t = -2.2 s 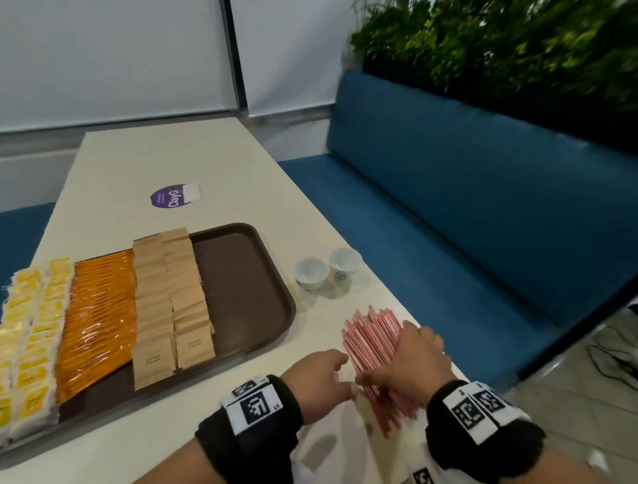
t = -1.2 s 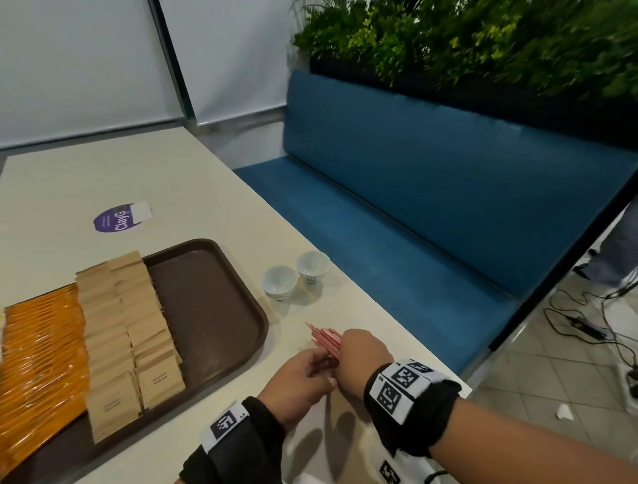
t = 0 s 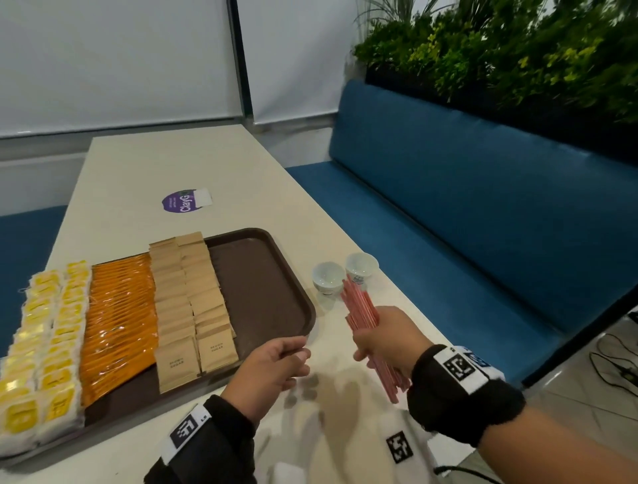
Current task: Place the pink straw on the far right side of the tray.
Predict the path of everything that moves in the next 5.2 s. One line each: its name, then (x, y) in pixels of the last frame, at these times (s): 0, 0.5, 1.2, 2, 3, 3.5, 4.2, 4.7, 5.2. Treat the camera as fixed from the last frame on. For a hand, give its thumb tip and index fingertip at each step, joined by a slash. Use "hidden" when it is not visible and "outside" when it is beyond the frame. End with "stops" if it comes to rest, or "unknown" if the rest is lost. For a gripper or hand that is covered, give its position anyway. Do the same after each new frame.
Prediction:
bundle of pink straws: (370, 337) (254, 328) (220, 369) (208, 316) (202, 354) (217, 338) (248, 318) (241, 252) (236, 248)
left hand: (303, 350)/(309, 340) (215, 322)/(267, 329) (180, 297)/(193, 261) (192, 328)/(234, 321) (208, 346)/(233, 357) (207, 333)/(246, 341) (190, 358)/(203, 344) (144, 387)/(156, 375) (143, 378)/(153, 376)
right hand: (353, 335)/(349, 326) (214, 358)/(224, 345) (196, 403)/(202, 384) (159, 348)/(172, 332) (159, 322)/(152, 291) (163, 346)/(182, 339) (212, 305)/(219, 296) (231, 261)/(244, 258) (225, 275)/(243, 265)

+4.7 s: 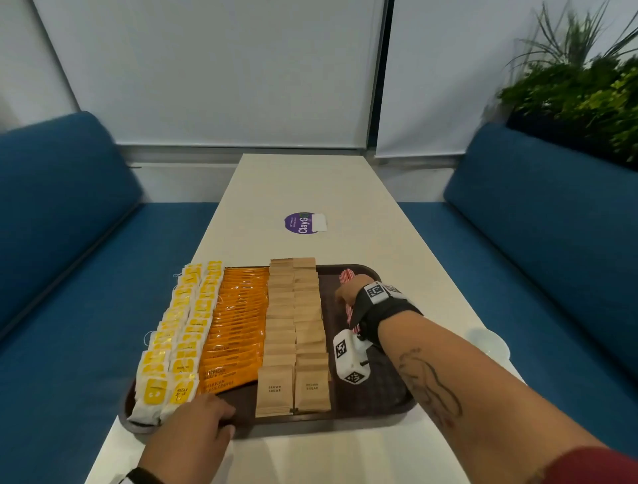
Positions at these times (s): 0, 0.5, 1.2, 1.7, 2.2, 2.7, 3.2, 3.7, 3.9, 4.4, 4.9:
bundle of pink straws: (348, 289) (339, 280) (340, 312) (334, 314) (334, 313) (335, 312) (360, 278) stops
brown tray with sachets: (276, 337) (276, 337) (276, 337) (276, 337) (276, 337) (276, 337) (276, 337) (276, 337) (273, 339) (281, 329) (286, 305)
left hand: (247, 408)/(258, 398) (249, 399)/(257, 399) (244, 406)/(251, 394) (241, 411)/(249, 403) (241, 407)/(247, 397) (240, 408)/(246, 400) (271, 414)/(278, 408) (240, 419)/(248, 398) (194, 417)/(224, 394) (212, 392)/(223, 392) (229, 365)/(233, 365)
right hand: (337, 296)/(349, 296) (324, 304)/(341, 297) (324, 302)/(347, 301) (330, 301)/(347, 292) (333, 297)/(337, 298) (328, 295)/(339, 292) (369, 276)/(373, 280) (364, 412)/(356, 396) (367, 414)/(358, 403) (382, 381)/(375, 379) (379, 347)/(374, 347)

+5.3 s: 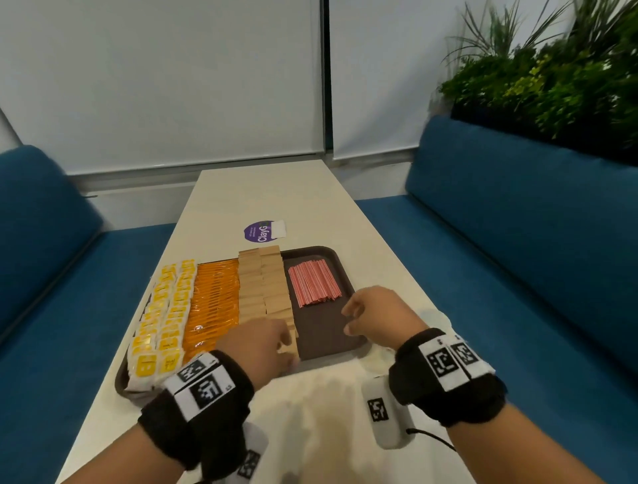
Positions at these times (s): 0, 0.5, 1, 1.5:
small white cup: (398, 328) (404, 327) (384, 276) (377, 276)
small white cup: (437, 321) (420, 322) (408, 307) (380, 307)
left hand: (301, 354)/(294, 338) (403, 352)/(394, 305) (377, 293)/(380, 263) (364, 291)/(375, 263)
right hand: (347, 325)/(342, 312) (425, 341)/(408, 300) (407, 325)/(412, 279) (375, 322)/(384, 285)

